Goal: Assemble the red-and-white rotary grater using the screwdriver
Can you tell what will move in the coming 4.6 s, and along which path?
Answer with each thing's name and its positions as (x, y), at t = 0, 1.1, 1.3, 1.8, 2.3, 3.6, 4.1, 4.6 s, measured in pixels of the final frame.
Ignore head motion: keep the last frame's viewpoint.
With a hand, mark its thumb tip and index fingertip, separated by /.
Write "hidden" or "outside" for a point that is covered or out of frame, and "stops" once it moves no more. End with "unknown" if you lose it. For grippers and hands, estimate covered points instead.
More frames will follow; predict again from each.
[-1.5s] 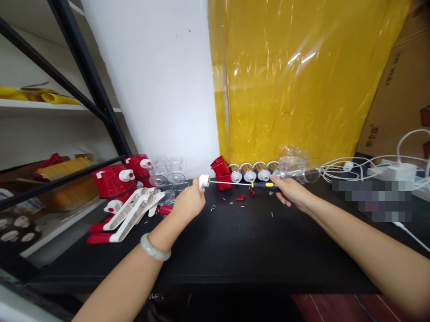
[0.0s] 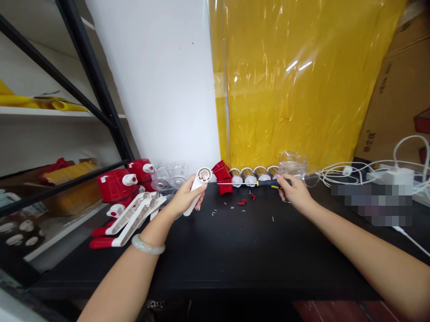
black and yellow screwdriver: (254, 183) (248, 197) (247, 198) (246, 201) (247, 200) (266, 208) stops
white crank handle with red grip: (194, 195) (192, 218) (190, 220) (186, 223) stops
red grater base with white knob: (118, 185) (118, 185) (118, 185) (117, 184) hidden (239, 219) (238, 228) (238, 228)
clear plastic grater housing: (292, 164) (292, 164) (292, 164) (292, 164) (292, 164) (281, 149) (235, 175) (238, 177)
left hand: (209, 185)/(204, 184) (204, 211)/(198, 203) (204, 203)/(192, 194) (130, 177)/(99, 165) unknown
right hand: (275, 175)/(279, 186) (264, 197)/(263, 192) (265, 202)/(261, 195) (262, 204)/(256, 199) (259, 202)/(253, 197) (304, 128)/(289, 124) (241, 166)/(228, 173) (233, 145)/(239, 143)

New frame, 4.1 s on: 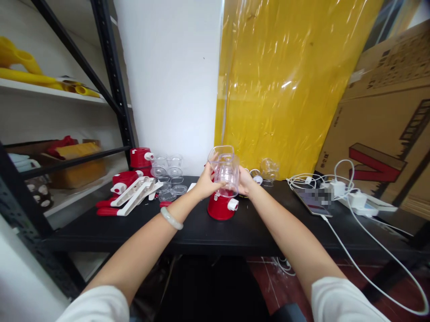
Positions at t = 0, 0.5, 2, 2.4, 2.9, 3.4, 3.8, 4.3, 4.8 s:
clear plastic grater housing: (224, 170) (226, 171) (225, 177) (227, 177) (225, 177) (224, 177) stops
left hand: (230, 183)/(219, 153) (228, 175)/(213, 158) (230, 208)/(218, 183) (229, 208)/(216, 182) (229, 207)/(222, 192) (229, 207)/(224, 190) stops
right hand: (230, 165)/(219, 169) (226, 149)/(230, 147) (228, 169)/(217, 154) (233, 169)/(216, 157) (232, 170)/(213, 157) (228, 173)/(209, 157) (218, 169)/(222, 155) (212, 167)/(223, 155) (211, 163)/(224, 154)

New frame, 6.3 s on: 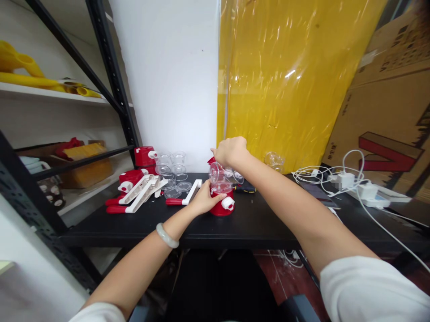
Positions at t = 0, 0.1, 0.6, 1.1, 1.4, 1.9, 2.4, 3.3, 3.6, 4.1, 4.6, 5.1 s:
red grater base with white knob: (222, 203) (222, 203) (217, 202) (214, 200) (213, 196) stops
clear plastic grater housing: (220, 177) (220, 176) (217, 167) stops
metal grater drum with white ends: (249, 171) (249, 171) (249, 171) (249, 171) (246, 169) (246, 168) (249, 150) (248, 163) (257, 165) (240, 171) (223, 172) (217, 170)
left hand: (225, 194)/(218, 181) (225, 195)/(218, 182) (220, 193)/(215, 180) (217, 193)/(214, 177) (215, 194)/(214, 179) (216, 194)/(214, 181) (210, 179)/(199, 156) (245, 174)/(240, 170) (231, 168)/(229, 162) (208, 176)/(202, 161) (211, 181)/(205, 164) (210, 181)/(204, 164)
right hand: (212, 149)/(223, 153) (212, 150)/(223, 153) (225, 133)/(231, 149) (255, 168)/(250, 165) (253, 170)/(244, 166) (253, 175)/(243, 168) (254, 165)/(254, 145) (247, 180)/(247, 155) (257, 179)/(258, 160) (242, 182)/(242, 167) (239, 169)/(236, 174) (234, 169)/(237, 176)

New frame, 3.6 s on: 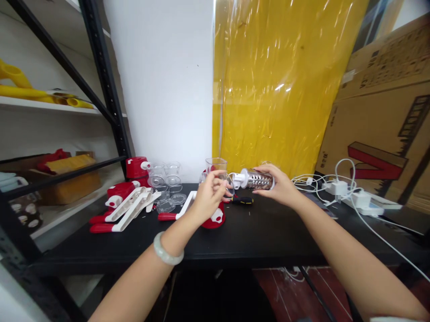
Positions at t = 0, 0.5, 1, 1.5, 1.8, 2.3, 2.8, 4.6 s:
white crank handle with red grip: (184, 207) (184, 207) (184, 207) (184, 207) (184, 207) (184, 207) (185, 206) (189, 196)
metal grater drum with white ends: (255, 181) (238, 185) (223, 186) (218, 185) (217, 185) (213, 185) (219, 184) (218, 185)
left hand: (229, 181)/(226, 174) (204, 189)/(197, 173) (208, 194)/(201, 176) (206, 193)/(200, 176) (205, 194)/(199, 176) (198, 198)/(189, 179) (195, 205)/(191, 201) (195, 170)/(202, 174)
right hand: (254, 191)/(255, 171) (239, 194)/(239, 177) (236, 181)/(233, 185) (231, 181)/(234, 188) (229, 181)/(231, 188) (221, 189)/(222, 188) (228, 188)/(230, 191) (224, 191)/(228, 192)

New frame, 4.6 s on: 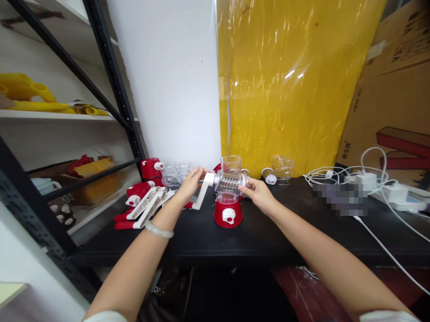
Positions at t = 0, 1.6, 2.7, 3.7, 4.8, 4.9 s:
red food pusher: (220, 169) (220, 169) (221, 173) (225, 141) (230, 150) (230, 152)
right hand: (236, 188)/(240, 189) (236, 187)/(240, 189) (220, 168)/(219, 166) (231, 133)/(231, 132) (223, 138)/(225, 141) (223, 142)/(224, 144)

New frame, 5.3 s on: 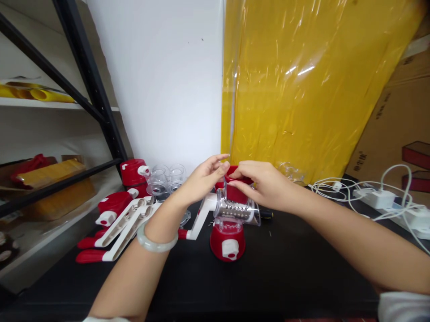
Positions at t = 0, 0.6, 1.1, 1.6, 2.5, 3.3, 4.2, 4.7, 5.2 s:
white crank handle with red grip: (199, 220) (199, 220) (204, 194) (195, 237) hidden hidden (201, 215) (194, 207) (193, 238)
left hand: (230, 161)/(231, 155) (215, 195)/(212, 181) (186, 190)/(178, 189) (174, 260)/(170, 264) unknown
right hand: (231, 183)/(234, 186) (235, 189)/(232, 189) (235, 187)/(232, 189) (235, 186)/(231, 189) (234, 185)/(229, 189) (233, 187)/(228, 190) (232, 188)/(226, 188) (235, 190)/(227, 187) (280, 161)/(285, 152)

